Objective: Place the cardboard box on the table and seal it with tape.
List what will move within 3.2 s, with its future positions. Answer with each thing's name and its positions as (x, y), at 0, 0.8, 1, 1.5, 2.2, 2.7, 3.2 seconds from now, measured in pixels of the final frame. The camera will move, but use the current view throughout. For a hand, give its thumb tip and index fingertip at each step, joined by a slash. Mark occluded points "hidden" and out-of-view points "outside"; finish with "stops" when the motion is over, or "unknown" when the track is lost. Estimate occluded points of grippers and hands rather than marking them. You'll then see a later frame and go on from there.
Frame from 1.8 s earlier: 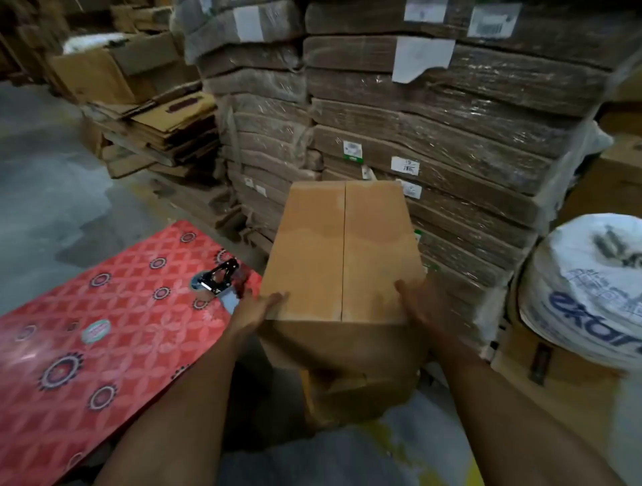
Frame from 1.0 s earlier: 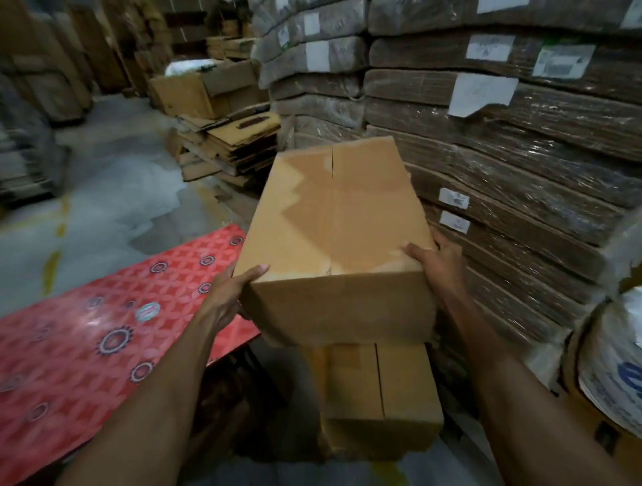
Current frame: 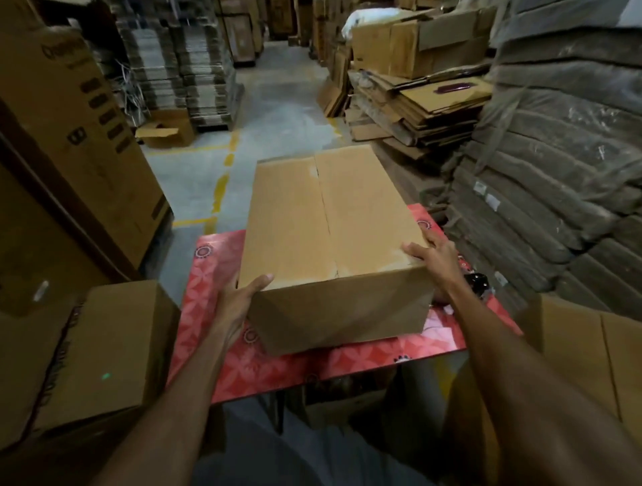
brown cardboard box: (333, 246) (332, 259) (388, 278) stops
handheld tape dispenser: (475, 286) (461, 281) (461, 294) (458, 265) (362, 174) (344, 171) (348, 177)
left hand: (273, 279)/(263, 264) (309, 235)/(293, 220) (308, 235)/(292, 216) (310, 236)/(292, 218) (324, 190)/(331, 207) (313, 183)/(321, 181) (306, 172)/(307, 169)
right hand: (404, 251)/(409, 234) (452, 287)/(452, 291) (456, 317)/(474, 321) (454, 280)/(456, 289) (373, 203)/(374, 206) (344, 192)/(344, 193) (343, 193)/(346, 196)

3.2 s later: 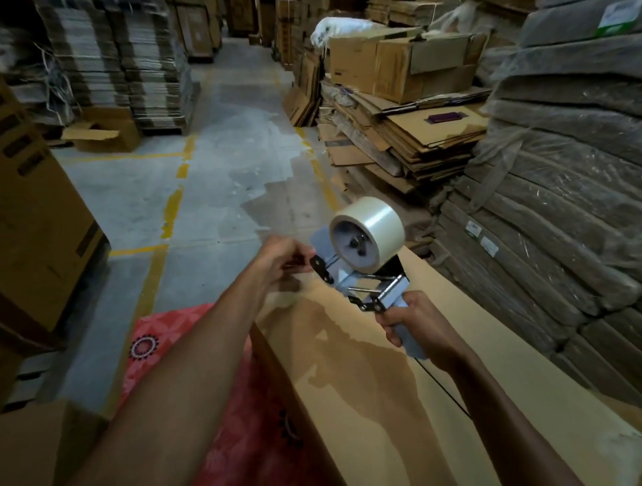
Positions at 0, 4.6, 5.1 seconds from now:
left hand: (305, 258)/(308, 257) (420, 333)/(370, 306) (455, 395)/(421, 350)

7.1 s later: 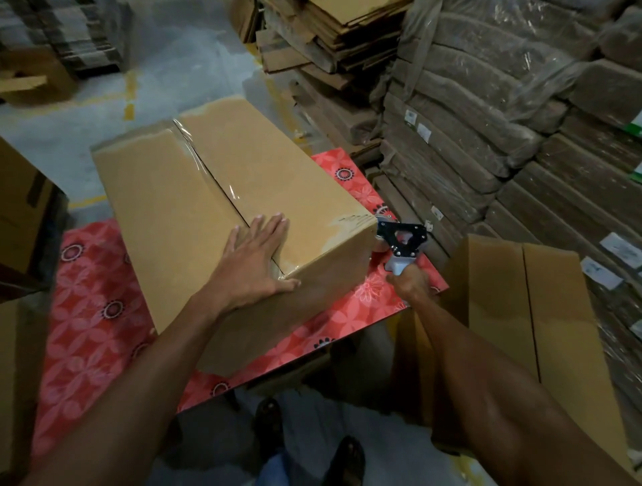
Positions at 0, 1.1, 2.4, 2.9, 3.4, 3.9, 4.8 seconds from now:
brown cardboard box: (231, 225) (231, 225) (231, 225) (231, 225) (231, 225) (170, 266) (167, 265)
handheld tape dispenser: (401, 243) hidden (385, 243) stops
left hand: (302, 282)/(285, 215) (168, 129)/(168, 113) (218, 185)/(211, 162) (241, 200)/(230, 174) (247, 205)/(235, 179) (199, 237)/(166, 222) (291, 209)/(290, 178)
right hand: (388, 276)/(398, 279) (168, 139)/(170, 123) (212, 212)/(224, 191) (233, 245)/(243, 218) (261, 275)/(269, 248) (269, 252)/(267, 231) (335, 200)/(331, 209)

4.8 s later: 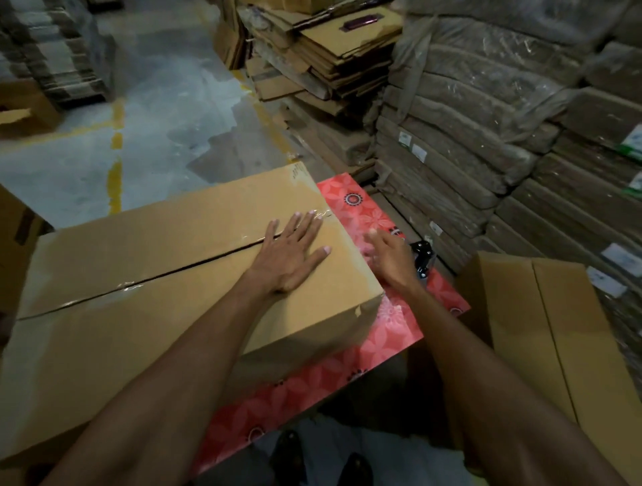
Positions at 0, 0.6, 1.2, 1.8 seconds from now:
brown cardboard box: (191, 306) (211, 288) stops
handheld tape dispenser: (421, 259) (405, 258) (339, 137) (295, 161)
left hand: (326, 246)/(320, 214) (336, 235)/(326, 205) (303, 148)/(315, 174) (277, 179)/(290, 187)
right hand: (367, 233)/(361, 241) (401, 280)/(412, 289) (355, 199)/(347, 198) (313, 225)/(312, 216)

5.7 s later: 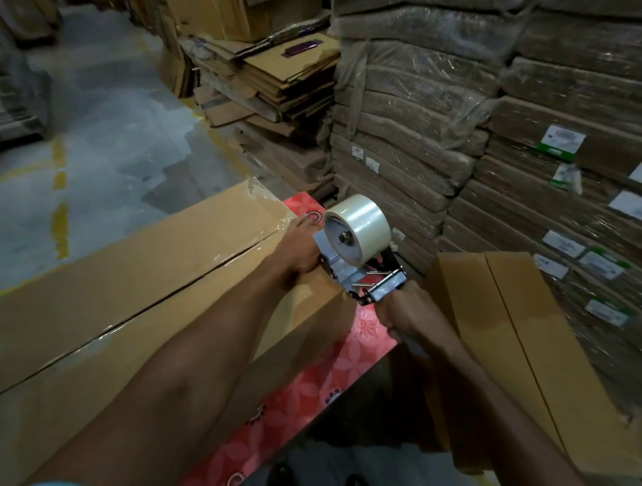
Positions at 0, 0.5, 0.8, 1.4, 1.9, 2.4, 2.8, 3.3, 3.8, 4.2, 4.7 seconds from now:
brown cardboard box: (171, 331) (171, 331) (171, 331) (171, 331) (171, 331) (171, 331) (171, 331) (171, 331) (171, 331) (171, 331) (201, 331)
handheld tape dispenser: hidden hidden hidden (400, 280) (383, 287) (385, 283) stops

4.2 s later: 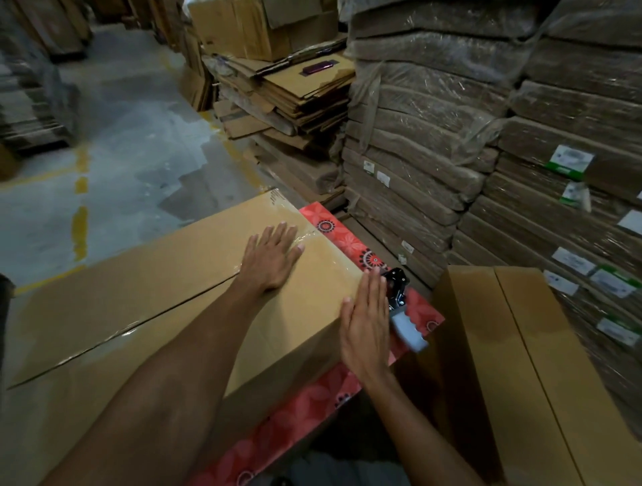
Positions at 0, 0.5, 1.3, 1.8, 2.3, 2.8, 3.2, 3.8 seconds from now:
brown cardboard box: (186, 326) (216, 329) (197, 305) (195, 313) (148, 364) (181, 325) stops
handheld tape dispenser: (397, 299) (397, 299) (397, 299) (397, 299) (397, 299) (397, 299) (386, 296) (342, 185)
left hand: (300, 246)/(293, 225) (141, 273)/(125, 253) (146, 362)/(126, 380) (208, 318)/(195, 286) (257, 324)/(245, 291) (318, 254)/(306, 263) (325, 250)/(301, 261) (287, 182)/(293, 202)
right hand: (350, 296)/(370, 271) (227, 374)/(292, 333) (203, 299)/(211, 296) (216, 446)/(184, 379) (310, 407)/(277, 346) (320, 354)/(301, 310) (388, 327)/(393, 327) (330, 232)/(330, 228)

